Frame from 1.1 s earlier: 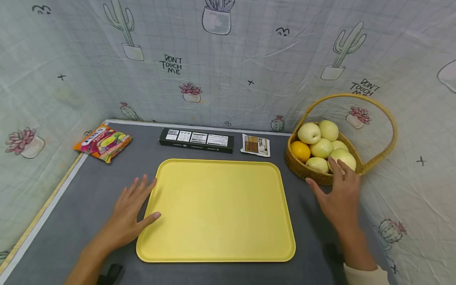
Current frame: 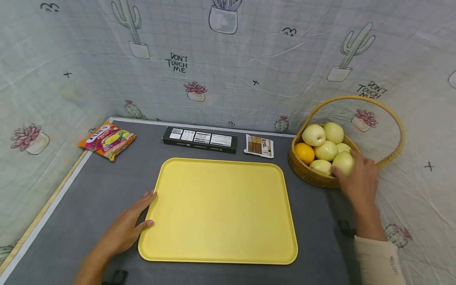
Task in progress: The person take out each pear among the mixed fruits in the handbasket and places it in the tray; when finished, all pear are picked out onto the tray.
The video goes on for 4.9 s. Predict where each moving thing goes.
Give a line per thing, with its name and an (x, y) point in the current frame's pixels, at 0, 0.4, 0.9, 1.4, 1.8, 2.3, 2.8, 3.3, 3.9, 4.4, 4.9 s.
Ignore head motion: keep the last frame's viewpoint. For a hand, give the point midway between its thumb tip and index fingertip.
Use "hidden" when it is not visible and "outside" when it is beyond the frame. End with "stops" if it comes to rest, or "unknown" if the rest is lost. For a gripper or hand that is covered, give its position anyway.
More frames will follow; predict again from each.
pale green pear: (344, 164) (337, 163) (304, 165) (278, 171) (271, 173) stops
right hand: (343, 158) (335, 159) (300, 162) (275, 170) (269, 173) (269, 174) (290, 151) (310, 134) (309, 131) (310, 132) (303, 135)

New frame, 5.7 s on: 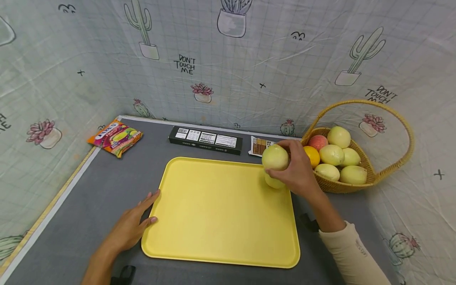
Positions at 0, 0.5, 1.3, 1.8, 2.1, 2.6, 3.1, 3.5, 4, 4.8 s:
pale green pear: (275, 158) (257, 168) (251, 174) stops
right hand: (271, 157) (252, 168) (248, 174) (250, 173) (261, 162) (297, 151) (325, 148) (329, 150) stops

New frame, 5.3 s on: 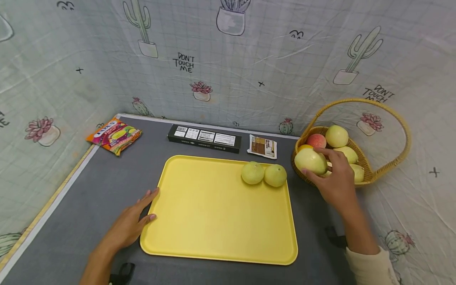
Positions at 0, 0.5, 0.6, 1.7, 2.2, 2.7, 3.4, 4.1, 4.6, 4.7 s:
pale green pear: (311, 162) (293, 183) (290, 187) (276, 202) stops
right hand: (309, 161) (289, 183) (286, 188) (272, 199) (296, 172) (320, 144) (335, 129) (338, 132) stops

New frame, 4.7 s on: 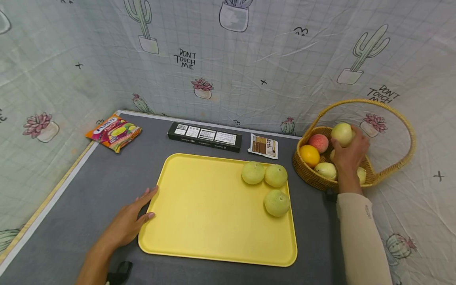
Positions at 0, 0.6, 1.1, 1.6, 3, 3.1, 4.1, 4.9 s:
pale green pear: (342, 134) (344, 132) (338, 131) (305, 143) (250, 198) stops
right hand: (343, 130) (343, 127) (338, 129) (305, 143) (247, 200) (247, 201) (274, 179) (323, 163)

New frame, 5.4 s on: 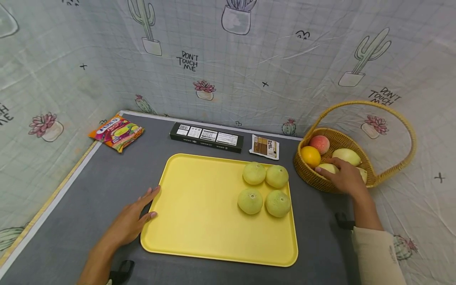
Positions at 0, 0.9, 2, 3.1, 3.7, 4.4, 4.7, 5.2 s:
pale green pear: (327, 171) (328, 170) (295, 162) (235, 175) (226, 181) (226, 170) (230, 167) (230, 166)
right hand: (320, 165) (323, 165) (297, 155) (227, 170) (216, 177) (223, 155) (228, 154) (252, 150)

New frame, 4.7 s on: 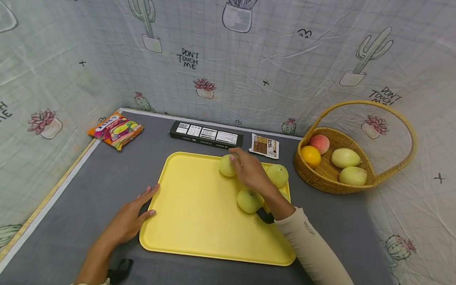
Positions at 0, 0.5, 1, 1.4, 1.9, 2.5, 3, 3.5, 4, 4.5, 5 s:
pale green pear: (346, 158) (346, 158) (346, 158) (346, 158) (346, 158) (340, 157) (340, 156) (343, 150) (332, 145) (307, 151) (281, 162)
right hand: (228, 153) (252, 149) (295, 149) (328, 149) (344, 151) (341, 154) (339, 154) (342, 148) (332, 145) (306, 153) (279, 165)

